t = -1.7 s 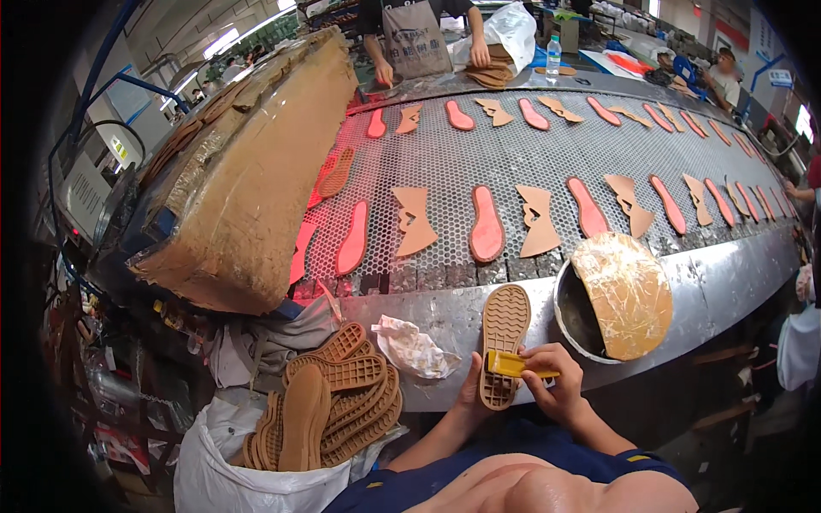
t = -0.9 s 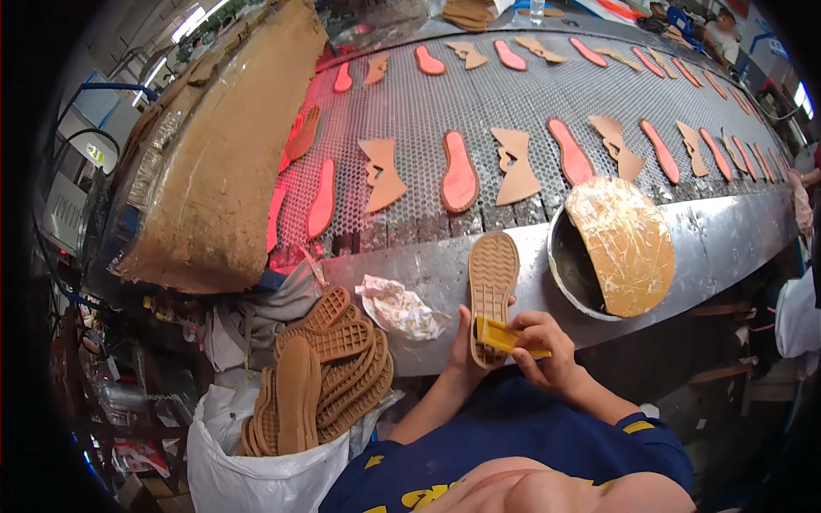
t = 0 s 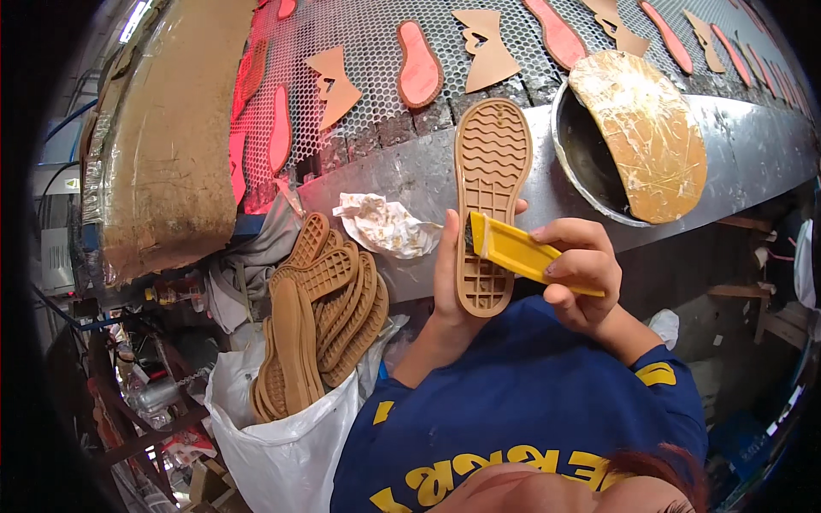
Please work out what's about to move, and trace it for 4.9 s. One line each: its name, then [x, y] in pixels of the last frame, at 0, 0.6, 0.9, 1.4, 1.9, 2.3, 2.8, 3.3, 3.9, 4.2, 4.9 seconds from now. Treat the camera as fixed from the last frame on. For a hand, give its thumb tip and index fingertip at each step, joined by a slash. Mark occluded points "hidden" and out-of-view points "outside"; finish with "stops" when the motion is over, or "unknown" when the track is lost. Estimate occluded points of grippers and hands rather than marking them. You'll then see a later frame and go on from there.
yellow glue brush: [520, 251] [509, 288] [510, 298] [516, 293] [530, 289] [604, 146] [596, 162] [543, 192] [482, 290] [456, 319] [615, 145]
brown rubber shoe sole: [490, 203] [484, 211] [487, 213] [498, 234] [491, 234] [404, 263] [401, 252] [424, 264] [449, 249] stops
left hand: [442, 210]/[500, 189] [436, 210]/[496, 192] [440, 210]/[498, 194] [451, 218]/[512, 209] [442, 226]/[495, 206] [468, 264]/[372, 206] [461, 293]/[408, 217] [486, 315]/[461, 232] [385, 249]/[437, 191] [406, 246]/[443, 191] [496, 314]/[398, 232]
right hand: [539, 303]/[553, 265] [532, 345]/[543, 303] [544, 340]/[550, 309] [575, 279]/[564, 273] [602, 256]/[590, 245] [619, 166]/[617, 154] [629, 166]/[620, 158] [575, 251]/[578, 201] [504, 366]/[511, 316] [487, 397]/[496, 351] [625, 170]/[623, 159]

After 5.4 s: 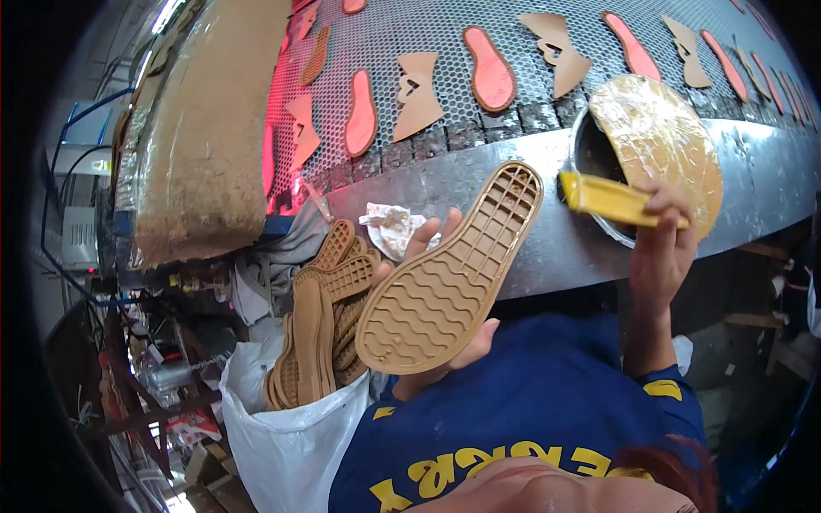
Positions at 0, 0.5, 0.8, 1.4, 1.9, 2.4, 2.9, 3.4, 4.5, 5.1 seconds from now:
yellow glue brush: [609, 200] [515, 276] [487, 309] [514, 309] [536, 302] [536, 302] [566, 275] [537, 287] [510, 182] [489, 300]
brown rubber shoe sole: [449, 271] [472, 269] [483, 256] [517, 254] [534, 253] [539, 251] [539, 252] [535, 252] [474, 257] [475, 261]
left hand: [498, 324]/[508, 252] [452, 284]/[467, 211] [423, 260]/[459, 206] [498, 252]/[509, 198] [500, 224]/[533, 200] [554, 288]/[526, 221] [560, 295]/[522, 210] [560, 310]/[521, 209] [424, 208]/[489, 187] [434, 205]/[491, 189]
right hand: [668, 216]/[645, 205] [538, 357]/[541, 303] [520, 383]/[526, 331] [562, 389]/[559, 335] [585, 379]/[581, 326] [587, 371]/[586, 324] [608, 327]/[627, 286] [575, 318]/[601, 290] [544, 217]/[532, 198] [541, 276]/[518, 272]

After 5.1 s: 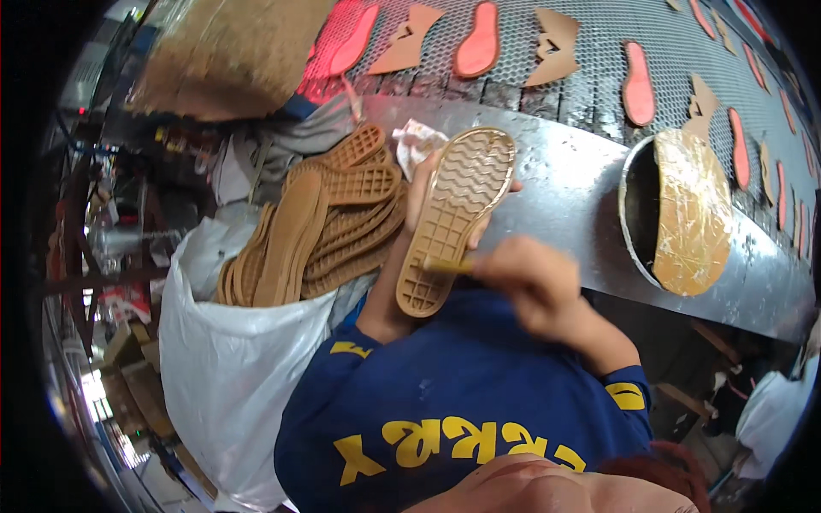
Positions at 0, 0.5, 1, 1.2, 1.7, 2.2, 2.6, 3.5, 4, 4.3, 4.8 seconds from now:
yellow glue brush: [448, 265] [524, 244] [677, 233] [684, 226] [695, 213] [684, 229] [664, 216] [672, 220] [632, 183] [607, 209] [625, 206]
brown rubber shoe sole: [453, 221] [465, 204] outside outside stops
brown rubber shoe sole: [291, 237] [291, 237] [291, 237] [291, 237] [294, 225] [298, 151] [489, 157] [567, 220] [578, 237] [574, 234] [586, 237]
left hand: [434, 146]/[499, 155] [428, 137]/[485, 133] outside [480, 95]/[437, 52] [330, 235]/[281, 209] [345, 174]/[292, 150] [531, 204]/[510, 160] [504, 228]/[552, 216] [507, 240]/[564, 230] [498, 233]/[561, 226] [497, 229]/[566, 228]
right hand: [513, 265]/[490, 250] [568, 281]/[569, 266] [696, 274]/[706, 264] [708, 271]/[718, 258] [711, 244]/[717, 231] [693, 250]/[698, 238] [660, 233]/[660, 219] [691, 274]/[688, 247] [624, 240]/[639, 214] [616, 257]/[630, 237] [631, 261]/[646, 239]

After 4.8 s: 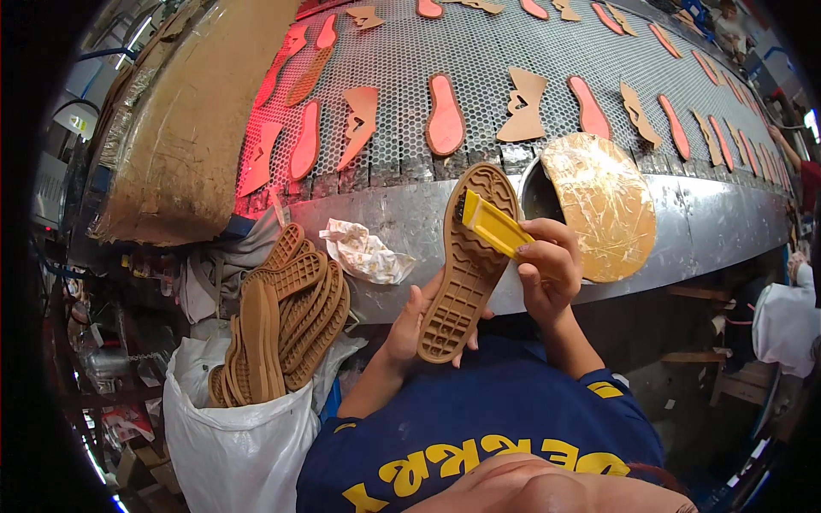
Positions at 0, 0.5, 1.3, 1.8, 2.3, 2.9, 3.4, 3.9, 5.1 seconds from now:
yellow glue brush: [495, 227] [482, 258] [454, 305] [546, 234] [559, 227] [552, 226] [495, 250] [438, 284] [402, 323]
brown rubber shoe sole: [468, 263] [459, 264] [433, 234] [448, 236] [353, 287] [343, 296] [376, 304] [390, 305] [392, 303]
left hand: [404, 281]/[467, 262] [401, 276]/[463, 256] [367, 235]/[444, 212] [386, 228]/[457, 221] [412, 271]/[362, 229] [395, 282]/[328, 245] [422, 292]/[411, 240] [427, 286]/[418, 237] [429, 276]/[396, 229]
right hand: [515, 266]/[524, 244] [506, 288]/[513, 270] [481, 335]/[486, 317] [586, 253]/[578, 246] [569, 247]/[566, 239] [561, 241]/[554, 235] [517, 300]/[525, 267] [462, 340]/[472, 298] [426, 376]/[437, 337]

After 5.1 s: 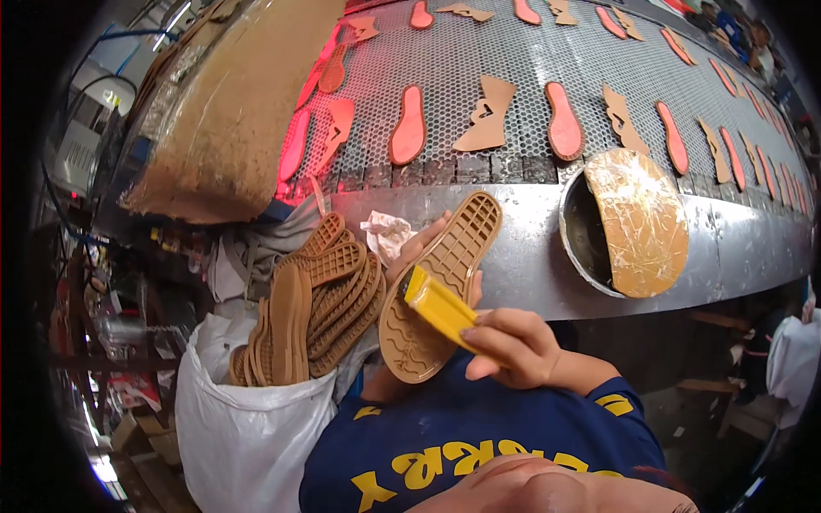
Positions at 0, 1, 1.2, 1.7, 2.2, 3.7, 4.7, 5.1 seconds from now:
yellow glue brush: [443, 309] [437, 321] [441, 318] [441, 327] [429, 327] [508, 218] [573, 223] [589, 239]
brown rubber shoe sole: [439, 286] [448, 287] [447, 287] [453, 286] [447, 290] [443, 276] [431, 194] [325, 90]
left hand: [469, 269]/[443, 221] [499, 297]/[477, 244] [481, 285]/[474, 248] [490, 288]/[473, 243] [471, 295]/[476, 249] [426, 247]/[485, 252] [409, 161]/[442, 142] [436, 189]/[402, 154]
right hand: [459, 363]/[475, 324] [480, 395]/[475, 340] [482, 386]/[482, 335] [492, 403]/[487, 351] [467, 400]/[472, 359] [531, 237]/[525, 222] [606, 232]/[602, 221] [622, 250]/[620, 239]

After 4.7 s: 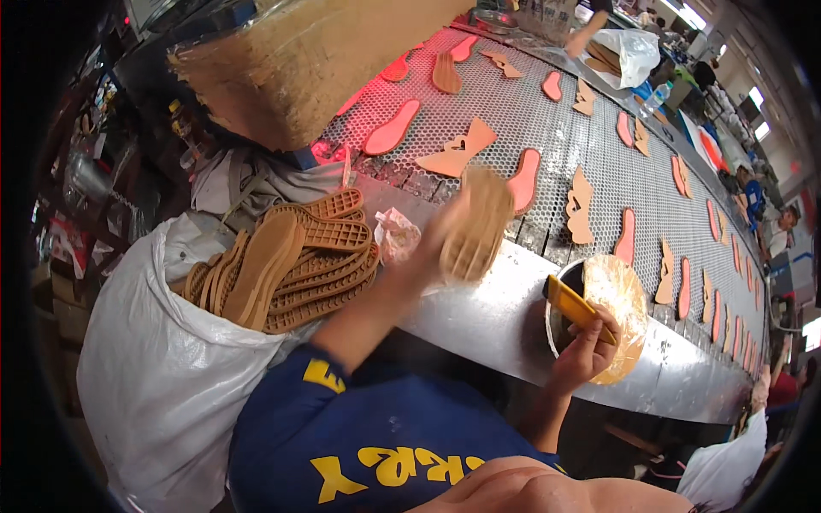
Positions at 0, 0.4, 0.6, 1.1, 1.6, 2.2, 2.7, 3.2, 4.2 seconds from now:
yellow glue brush: [573, 305] [576, 322] [592, 328] [588, 324] [569, 315] [548, 311] [531, 306] [554, 296] [502, 269]
brown rubber shoe sole: [475, 227] [424, 76] stops
brown rubber shoe sole: [323, 231] [323, 231] [323, 231] [325, 220] [441, 237] [442, 273] [431, 260] [416, 252] [464, 291]
left hand: [464, 186]/[498, 186] [469, 221]/[455, 175] [387, 263]/[355, 210] [362, 249]/[366, 219] [456, 301]/[477, 276] [427, 327]/[436, 292] [416, 301]/[407, 257] [412, 280]/[419, 256] [424, 303]/[459, 297]
right hand: [596, 322]/[597, 313] [598, 341]/[600, 331] [611, 345]/[614, 335] [601, 326]/[603, 316] [587, 317]/[591, 303] [572, 320]/[566, 302] [544, 311]/[545, 302] [582, 327]/[573, 313] [488, 313]/[505, 291]

